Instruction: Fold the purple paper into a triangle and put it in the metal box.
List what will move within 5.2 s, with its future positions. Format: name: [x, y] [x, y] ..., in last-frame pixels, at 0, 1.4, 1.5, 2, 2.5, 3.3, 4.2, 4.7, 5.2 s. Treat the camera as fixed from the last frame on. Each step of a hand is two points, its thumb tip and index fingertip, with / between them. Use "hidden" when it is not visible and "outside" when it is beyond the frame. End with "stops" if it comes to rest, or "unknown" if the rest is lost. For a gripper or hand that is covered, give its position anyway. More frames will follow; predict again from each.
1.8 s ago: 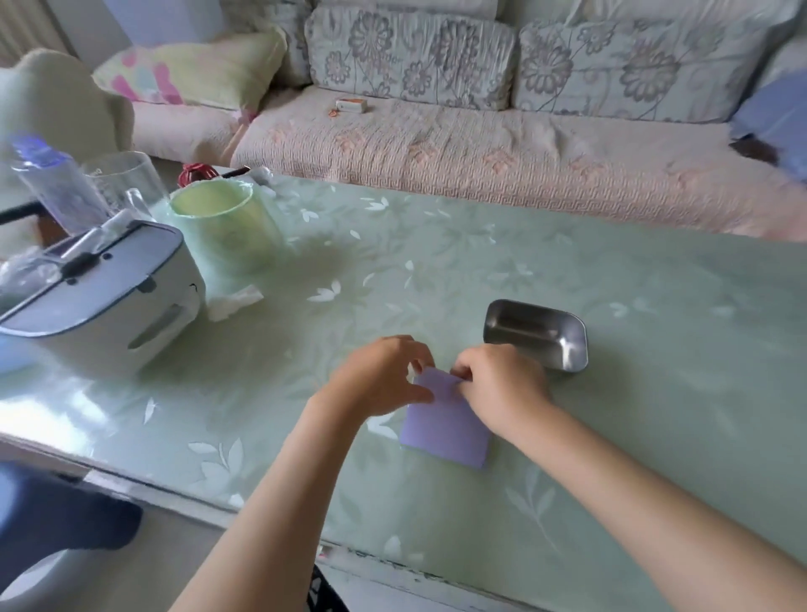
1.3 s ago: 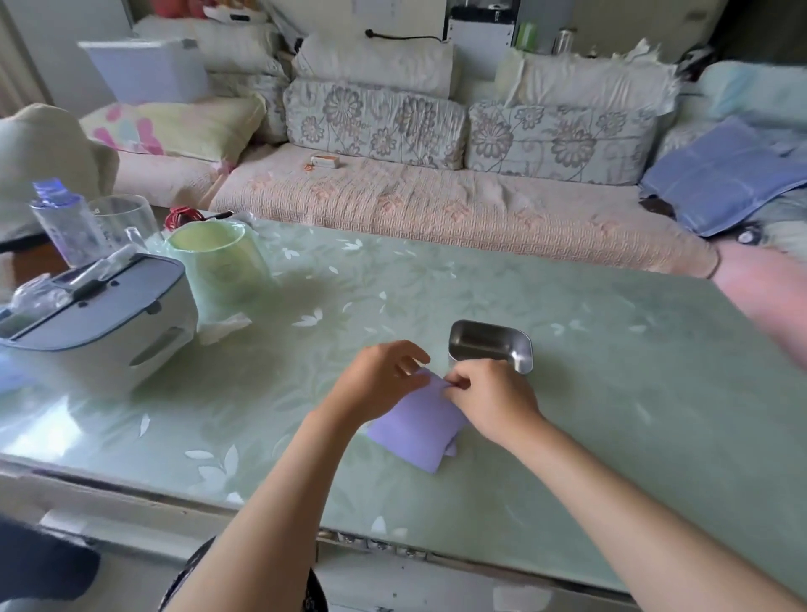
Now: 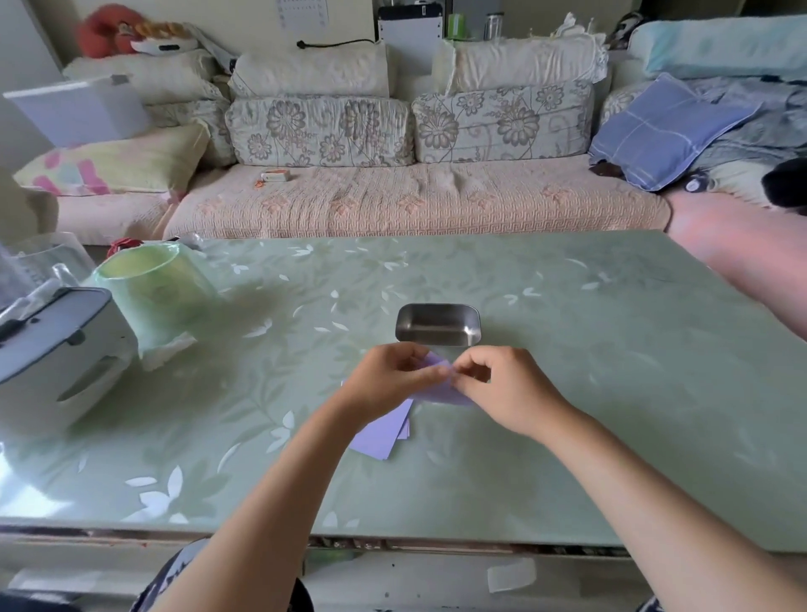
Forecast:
purple paper sheet: [440, 381] [449, 369] [450, 370] [454, 386] [453, 404] [456, 410] [458, 409] [452, 414] [452, 414]
left hand: [448, 368]/[440, 370] [444, 349]/[453, 354] [446, 353]/[450, 366] [447, 367]/[453, 379] [439, 407]/[442, 417] [455, 431]/[463, 415] [463, 458]/[472, 424] [423, 436]/[427, 424] [424, 424]/[423, 414]
right hand: [450, 378]/[456, 384] [465, 355]/[451, 337] [465, 355]/[453, 338] [460, 367]/[461, 387] [461, 383]/[475, 407] [457, 388]/[459, 397] [483, 441]/[480, 446] [486, 440]/[475, 442] [483, 440]/[469, 433]

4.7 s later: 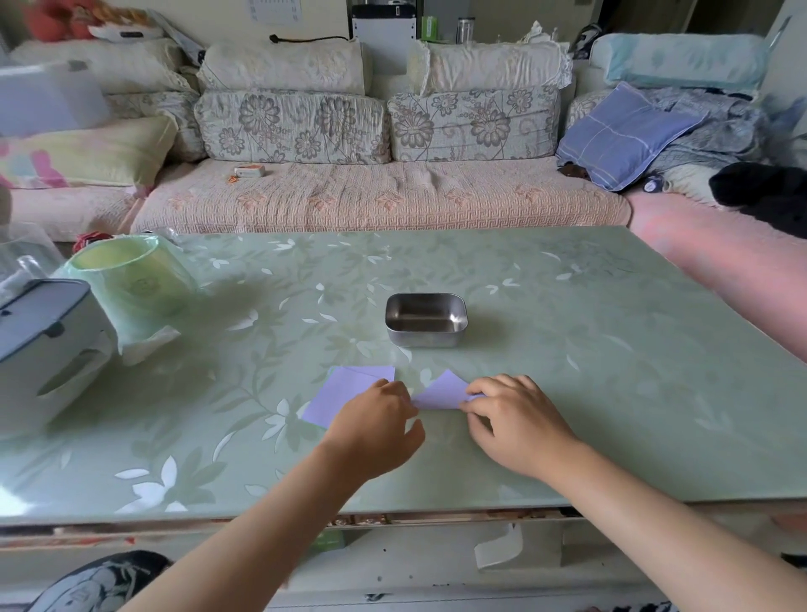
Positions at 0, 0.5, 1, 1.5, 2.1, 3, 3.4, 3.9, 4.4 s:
purple paper sheet: [445, 392] [445, 393] [460, 390] [464, 393] [444, 383] [425, 371] [410, 360] [433, 368] [439, 364]
left hand: [418, 416]/[420, 405] [418, 403]/[416, 396] [462, 421]/[472, 395] [452, 406]/[465, 390] [447, 385]/[447, 378] [419, 353]/[422, 359] [397, 342]/[400, 347] [424, 353]/[422, 366] [387, 349]/[392, 357]
right hand: [477, 417]/[466, 420] [474, 417]/[460, 412] [492, 418]/[479, 421] [512, 413]/[512, 423] [467, 378]/[464, 381] [458, 367]/[460, 366] [470, 354]/[474, 353] [436, 357]/[441, 366] [465, 347]/[466, 356]

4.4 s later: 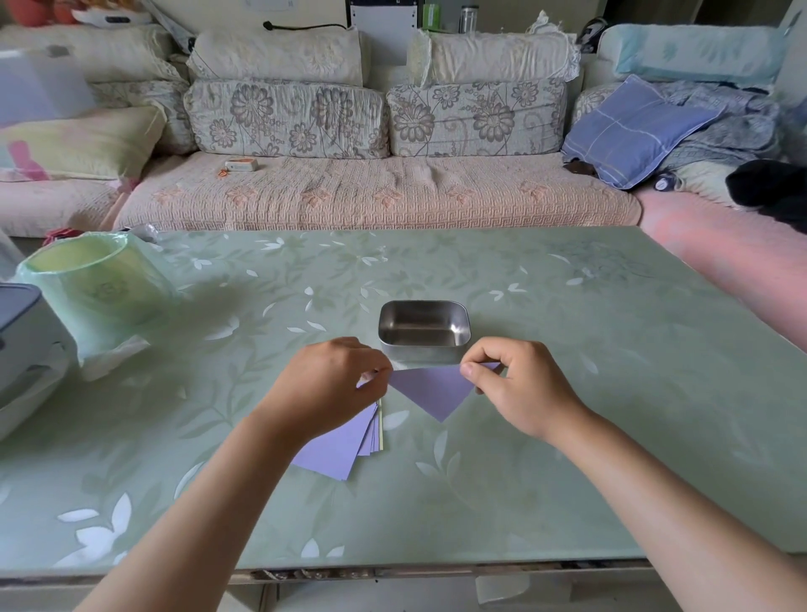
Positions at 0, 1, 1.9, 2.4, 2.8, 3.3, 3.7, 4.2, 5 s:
purple paper sheet: [439, 387] [406, 381] [422, 364] [429, 373] [433, 379] [451, 397] [453, 410] [437, 417] [445, 414]
left hand: [378, 371]/[384, 378] [391, 360]/[396, 370] [416, 375]/[427, 365] [424, 367]/[418, 378] [429, 372]/[427, 383] [422, 390]/[428, 375] [428, 402]/[428, 395] [413, 407]/[415, 412] [411, 430]/[449, 431]
right hand: [468, 367]/[470, 380] [470, 360]/[464, 359] [440, 374]/[444, 379] [444, 375]/[448, 366] [443, 370]/[443, 380] [450, 384]/[455, 396] [448, 398]/[451, 407] [428, 408]/[434, 399] [446, 410]/[445, 397]

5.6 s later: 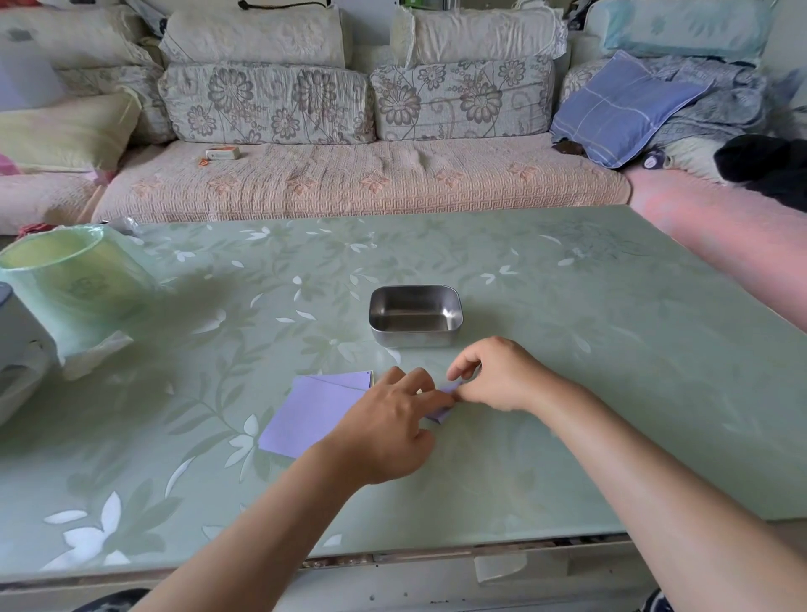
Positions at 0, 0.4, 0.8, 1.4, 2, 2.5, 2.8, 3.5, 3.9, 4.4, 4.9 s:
purple paper sheet: [440, 401] [443, 400] [439, 402] [438, 403] [439, 402] [430, 384] [426, 388] [404, 380] [398, 372] [405, 372] [414, 366]
left hand: [418, 427]/[452, 405] [428, 419]/[458, 394] [430, 416]/[461, 398] [418, 441]/[445, 431] [450, 421]/[446, 397] [424, 379]/[423, 386] [418, 373]/[421, 378] [393, 364]/[397, 373] [385, 359]/[389, 366] [416, 367]/[408, 375] [363, 353]/[368, 357]
right hand: [445, 392]/[448, 379] [468, 375]/[452, 376] [455, 387]/[454, 377] [464, 384]/[454, 378] [464, 382]/[446, 381] [433, 379]/[438, 382] [437, 373]/[433, 376] [448, 371]/[447, 375] [429, 362]/[431, 360] [421, 362]/[422, 370] [442, 351]/[443, 363]

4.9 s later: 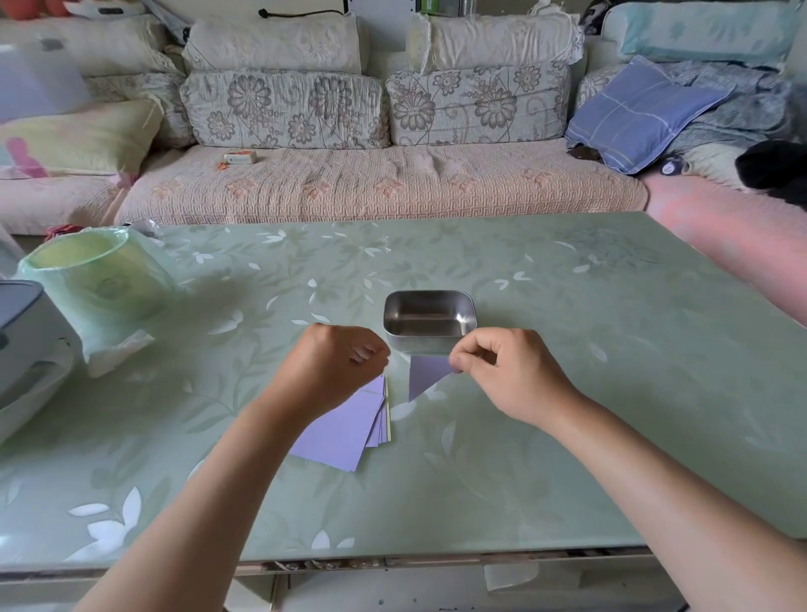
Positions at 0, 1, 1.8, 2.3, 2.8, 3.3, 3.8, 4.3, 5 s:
purple paper sheet: [429, 371] [447, 376] [443, 361] [420, 346] [441, 346] [441, 304] [435, 316] [428, 313] [428, 313]
purple paper sheet: [337, 429] [337, 429] [337, 429] [337, 429] [337, 429] [337, 429] [337, 429] [337, 429] [238, 433]
left hand: [378, 357]/[383, 361] [424, 370]/[429, 381] [436, 345]/[438, 354] [410, 332]/[415, 337] [431, 334]/[433, 336] [391, 334]/[386, 313] [391, 329]/[387, 338] [362, 362]/[358, 326] [337, 433]/[333, 360]
right hand: [457, 357]/[458, 369] [449, 351]/[451, 365] [446, 337]/[441, 350] [456, 349]/[458, 362] [427, 339]/[440, 356] [443, 304]/[444, 304] [429, 299]/[433, 303] [401, 310]/[398, 307] [343, 429]/[355, 389]

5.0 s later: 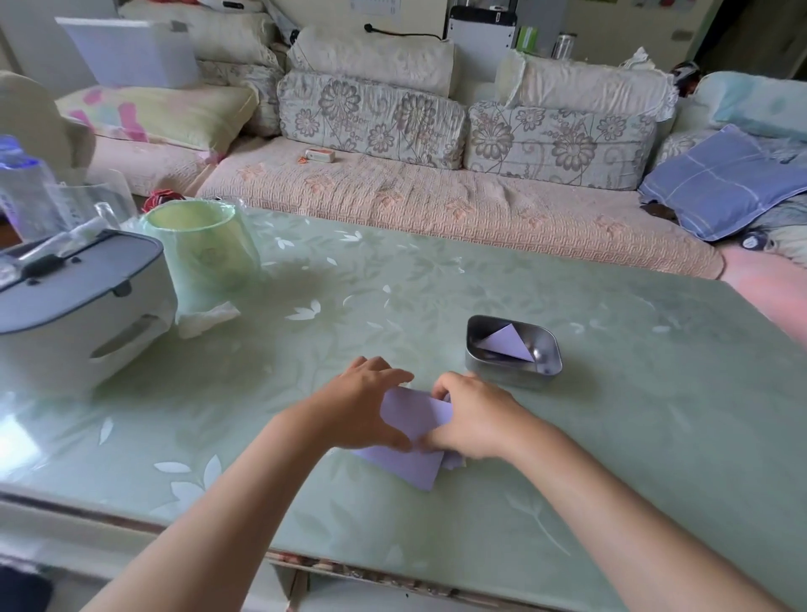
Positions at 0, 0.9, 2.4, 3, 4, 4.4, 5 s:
purple paper sheet: [407, 437] [440, 401] [542, 412] [540, 411] [542, 434] [528, 446] [526, 452]
left hand: [412, 446]/[412, 371] [422, 378]/[406, 373] [524, 400]/[518, 413] [514, 389]/[525, 390] [515, 402]/[515, 421] [502, 426]/[512, 427] [508, 459]/[526, 448]
right hand: [420, 443]/[434, 406] [466, 389]/[477, 403] [535, 410]/[542, 392] [534, 393]/[520, 395] [525, 404]/[538, 430] [520, 423]/[525, 442] [517, 426]/[503, 425]

